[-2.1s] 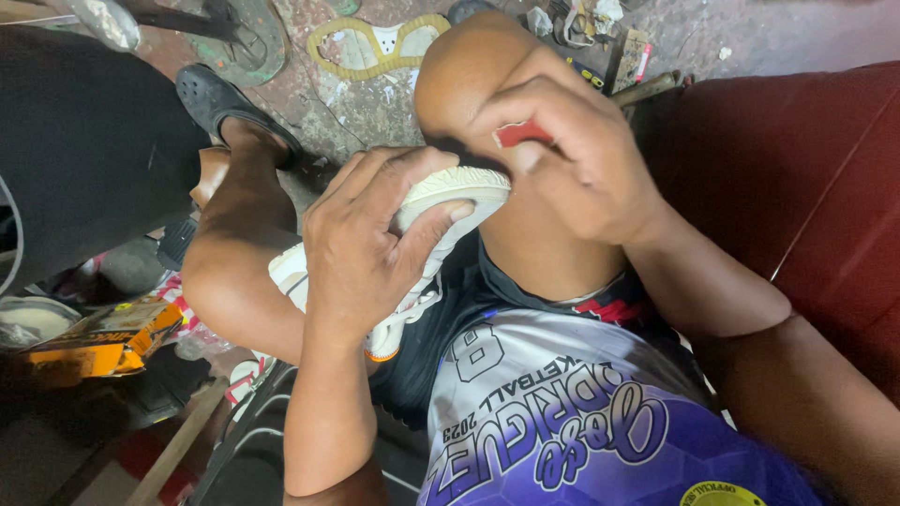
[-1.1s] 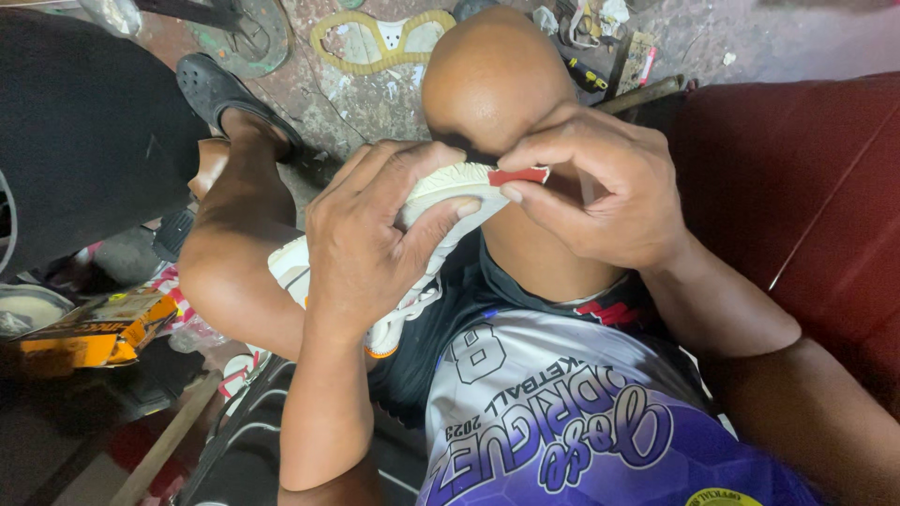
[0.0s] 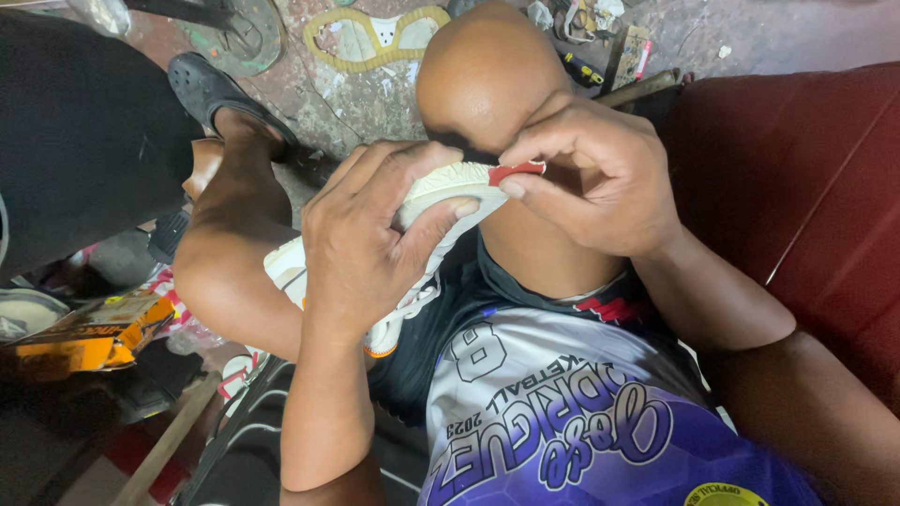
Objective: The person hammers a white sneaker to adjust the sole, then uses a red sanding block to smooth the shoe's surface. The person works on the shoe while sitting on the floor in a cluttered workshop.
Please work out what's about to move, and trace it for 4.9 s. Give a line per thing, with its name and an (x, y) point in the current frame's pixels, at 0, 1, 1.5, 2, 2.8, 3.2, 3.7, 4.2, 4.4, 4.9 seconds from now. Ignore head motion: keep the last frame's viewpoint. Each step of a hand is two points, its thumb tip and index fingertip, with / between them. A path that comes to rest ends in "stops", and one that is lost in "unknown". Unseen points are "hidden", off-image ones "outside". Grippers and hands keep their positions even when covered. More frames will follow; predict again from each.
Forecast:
white sneaker: (392, 253) (374, 255) (385, 250) (392, 251) (385, 250) (375, 245) (376, 242) (378, 245) stops
small red sandpaper piece: (517, 171) (494, 184) (531, 172) (510, 151) (518, 157) (523, 171) (527, 169) (521, 175) stops
left hand: (476, 205)/(444, 152) (475, 211)/(444, 158) (477, 210)/(446, 157) (479, 211)/(451, 158) (478, 214)/(443, 160) (484, 221)/(446, 166) stops
right hand: (507, 186)/(511, 162) (474, 189)/(481, 166) (511, 186)/(514, 150) (503, 159)/(500, 124) (460, 180)/(483, 161) (471, 199)/(482, 174) (472, 224)/(488, 176) (470, 209)/(496, 183) (464, 210)/(498, 179) (459, 211)/(493, 175)

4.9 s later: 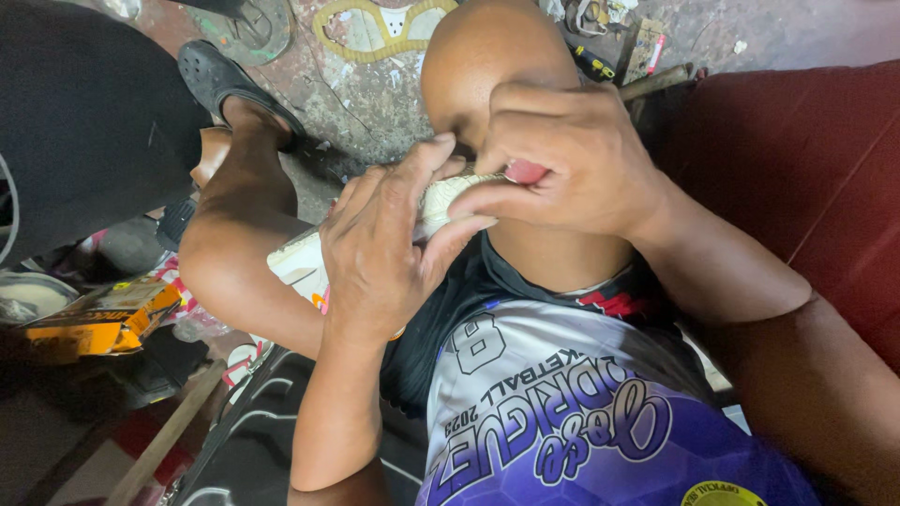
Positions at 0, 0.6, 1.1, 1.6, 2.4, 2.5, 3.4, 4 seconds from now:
white sneaker: (388, 242) (387, 237) (384, 243) (374, 250) stops
small red sandpaper piece: (525, 171) (522, 173) (515, 170) (498, 176) (496, 178) (501, 179) stops
left hand: (494, 223)/(440, 144) (486, 218)/(450, 167) (484, 206)/(447, 157) (481, 206)/(444, 157) (483, 209)/(442, 159) stops
right hand: (465, 208)/(500, 171) (516, 188)/(509, 132) (505, 187)/(499, 155) (488, 187)/(481, 161) (481, 190)/(473, 166) (484, 190)/(480, 165) (487, 189)/(483, 163) (500, 190)/(497, 164)

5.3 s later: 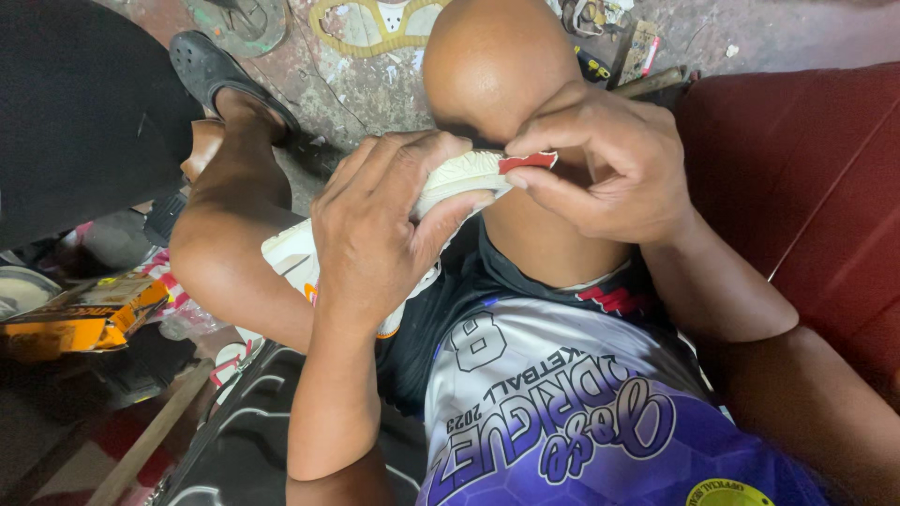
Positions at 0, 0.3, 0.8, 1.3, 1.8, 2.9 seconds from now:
small red sandpaper piece: (527, 162) (513, 165) (521, 167) (533, 157) (496, 176) (520, 174)
right hand: (510, 173)/(518, 148) (494, 179)/(496, 151) (506, 180)/(508, 153) (513, 164)/(524, 125) (481, 182)/(487, 158) (508, 181)/(509, 156)

